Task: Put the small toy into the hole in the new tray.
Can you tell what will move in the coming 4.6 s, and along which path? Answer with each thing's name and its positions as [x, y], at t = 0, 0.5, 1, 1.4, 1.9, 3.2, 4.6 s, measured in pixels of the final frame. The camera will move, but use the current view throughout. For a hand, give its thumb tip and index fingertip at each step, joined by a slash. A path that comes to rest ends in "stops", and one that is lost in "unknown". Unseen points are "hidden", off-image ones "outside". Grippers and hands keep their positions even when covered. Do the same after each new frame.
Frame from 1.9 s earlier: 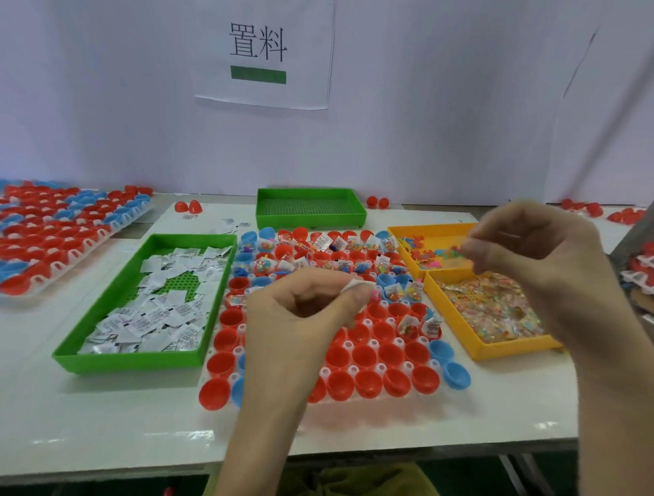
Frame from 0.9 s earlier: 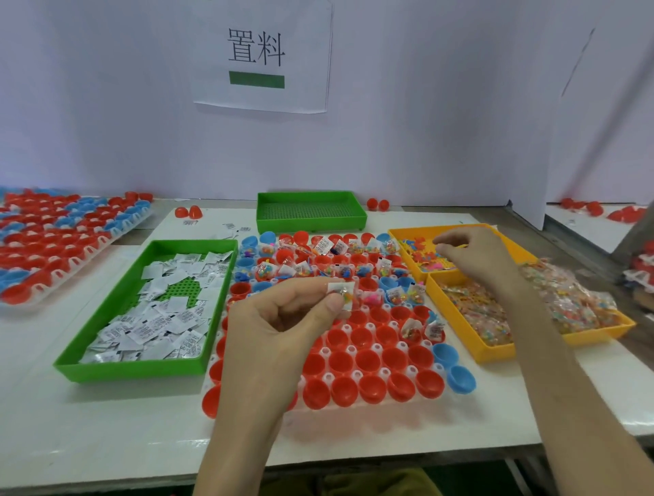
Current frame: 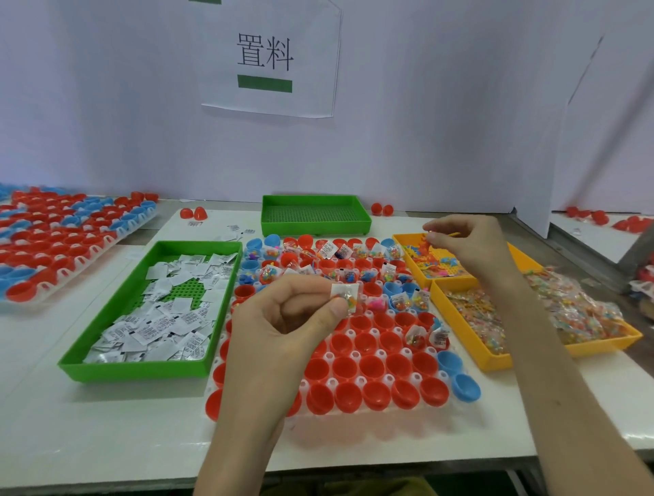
small toy packet with white label: [345, 297] [361, 311] [373, 324] [472, 351] [467, 381] [473, 379] [473, 379]
small red plastic toy: [425, 241] [352, 290] hidden hidden hidden hidden hidden
left hand: [348, 309]/[341, 283] [364, 318]/[361, 302] [381, 324]/[369, 316] [330, 306]/[333, 299] [323, 302]/[326, 302] [209, 311]/[201, 300] [224, 268]/[224, 269]
right hand: [429, 234]/[424, 225] [362, 294]/[356, 281] [379, 324]/[372, 301] [470, 358]/[472, 341] [460, 386]/[463, 370] [475, 305]/[479, 288] [490, 284]/[494, 265]

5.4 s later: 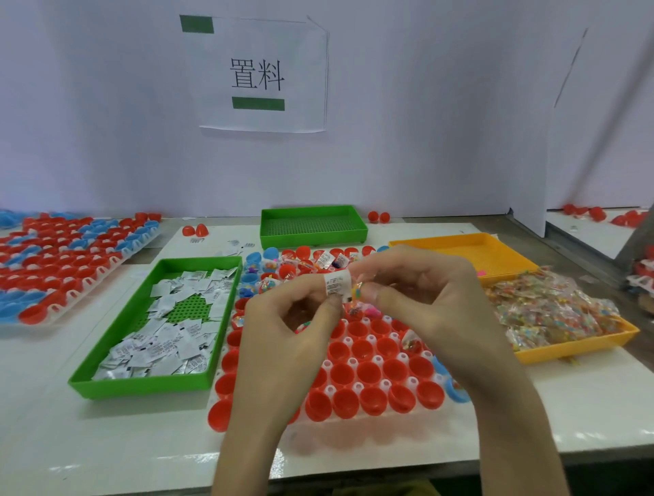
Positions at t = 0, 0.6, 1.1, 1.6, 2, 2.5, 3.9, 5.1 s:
small toy packet with white label: [339, 284] [335, 294] [310, 286] [326, 286] [344, 296] [338, 303] [430, 382] [429, 385]
small pink plastic toy: hidden hidden hidden [403, 233] [347, 268] hidden hidden hidden
left hand: [342, 296]/[356, 308] [338, 304]/[356, 308] [308, 294]/[326, 302] [323, 293]/[335, 267] [344, 301]/[343, 265] [334, 303]/[341, 274] [391, 373]/[395, 324] [437, 380]/[431, 314]
right hand: [360, 290]/[352, 270] [449, 246]/[439, 244] [431, 274]/[430, 267] [409, 231]/[418, 211] [349, 282]/[347, 270] [346, 287]/[342, 278] [425, 382]/[414, 353] [429, 366]/[419, 351]

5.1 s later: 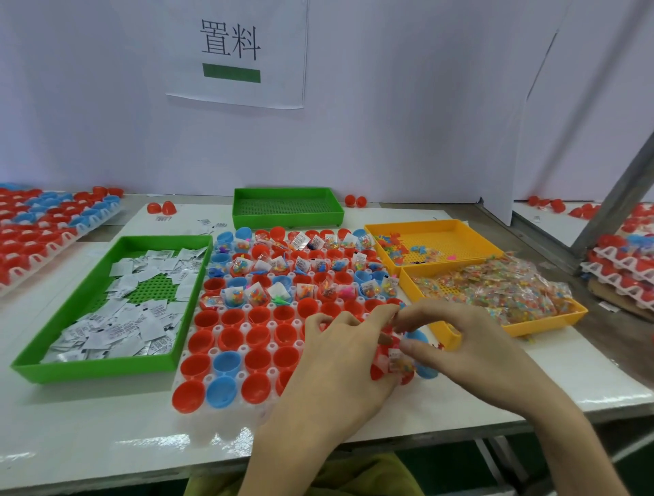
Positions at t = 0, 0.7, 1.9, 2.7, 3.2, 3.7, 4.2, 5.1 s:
small toy packet with white label: hidden hidden [146, 281] [289, 252] [285, 251] [282, 253] [293, 255] [304, 260]
left hand: [407, 357]/[403, 293] [179, 322]/[175, 305] [138, 267]/[133, 267] [277, 254]/[282, 242] [283, 257]/[276, 240] [283, 257]/[274, 239] [298, 259]/[287, 239] [306, 266]/[299, 252]
right hand: [399, 344]/[390, 329] [415, 286]/[415, 284] [362, 214]/[364, 214] [303, 252]/[309, 246] [319, 245]/[323, 243] [391, 255]/[393, 254] [400, 231]/[404, 231] [394, 248]/[393, 238]

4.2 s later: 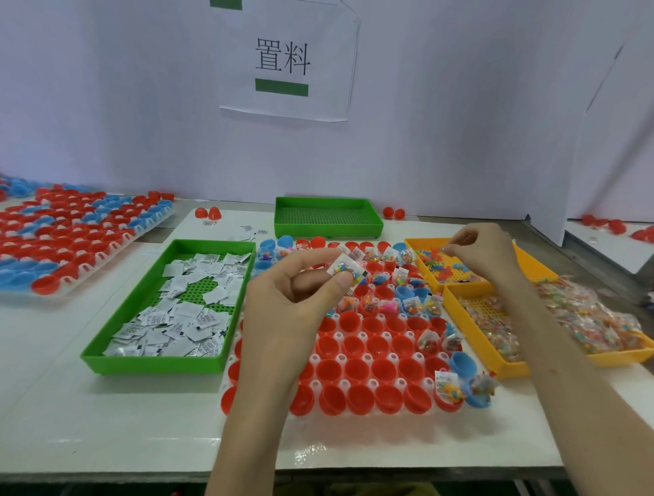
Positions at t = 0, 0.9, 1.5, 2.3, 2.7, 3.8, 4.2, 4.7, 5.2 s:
small toy packet with white label: [347, 270] [360, 276] [362, 276] [374, 284] [383, 261] [411, 324] [400, 339] stops
left hand: [352, 275]/[343, 254] [362, 283]/[353, 268] [367, 282]/[364, 272] [388, 293]/[367, 276] [389, 275]/[384, 262] [424, 383]/[413, 300] [394, 338]/[377, 260] [341, 320]/[333, 267] [238, 301]/[239, 278]
right hand: [444, 248]/[448, 247] [436, 264]/[435, 254] [439, 225]/[436, 225] [377, 296]/[371, 281] [394, 270]/[389, 258] [405, 332]/[405, 321] [389, 346]/[401, 342] [388, 347]/[394, 336] [436, 257]/[428, 255]

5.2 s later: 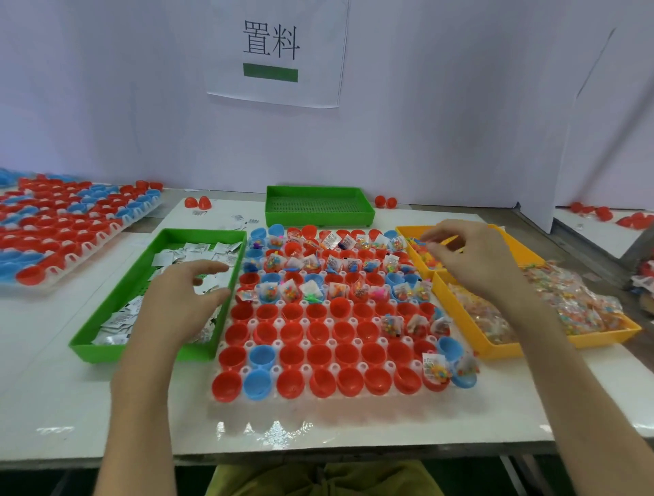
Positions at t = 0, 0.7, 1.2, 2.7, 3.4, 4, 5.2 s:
small toy packet with white label: hidden [220, 287] [216, 232] [316, 237] [337, 246] [363, 258] [362, 283]
left hand: [228, 289]/[229, 266] [221, 284]/[225, 282] [218, 229]/[229, 217] [321, 241]/[325, 222] [344, 251]/[347, 228] [372, 259]/[370, 230] [354, 285]/[364, 258]
right hand: [426, 243]/[417, 241] [427, 244]/[429, 246] [370, 209]/[372, 200] [466, 298]/[450, 289] [454, 259]/[463, 231] [377, 253]/[372, 241] [363, 282]/[360, 269]

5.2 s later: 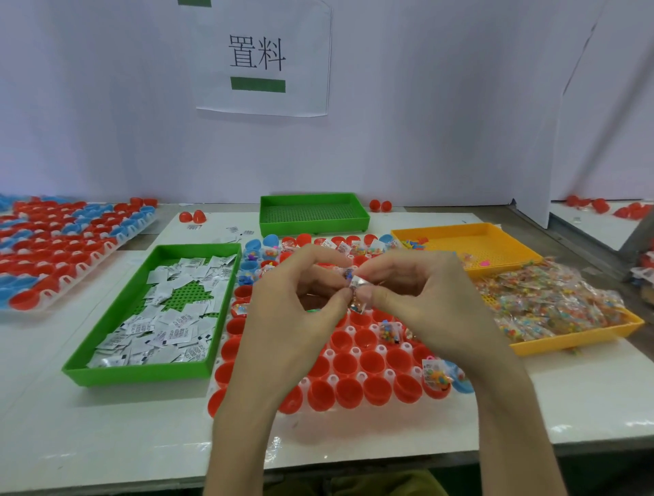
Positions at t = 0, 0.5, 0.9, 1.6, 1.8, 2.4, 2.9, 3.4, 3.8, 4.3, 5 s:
small toy packet with white label: [357, 290] [361, 327] [364, 334] [365, 332] [367, 334] [367, 334] [367, 334] [367, 334] [367, 334] [367, 334] hidden
small white paper label: hidden hidden hidden hidden hidden [199, 325] [188, 302] [203, 323] [202, 280] [302, 274] [312, 291]
small yellow plastic toy: hidden hidden hidden hidden hidden hidden hidden [413, 213] [348, 247] [308, 273] [319, 297]
left hand: [347, 294]/[355, 267] [364, 336]/[363, 269] [361, 328]/[361, 272] [360, 334]/[365, 285] [327, 299]/[336, 265] [202, 332]/[218, 309] [184, 295]/[186, 281] [204, 330]/[213, 307] [207, 283]/[208, 266] [294, 262]/[292, 250] [319, 270]/[305, 247]
right hand: [356, 291]/[351, 278] [358, 326]/[354, 321] [363, 332]/[356, 330] [369, 331]/[353, 313] [423, 246]/[414, 244] [416, 258]/[414, 254] [432, 238]/[438, 254] [417, 207]/[413, 209] [348, 243]/[345, 243] [311, 272]/[312, 267] [322, 293]/[321, 287]

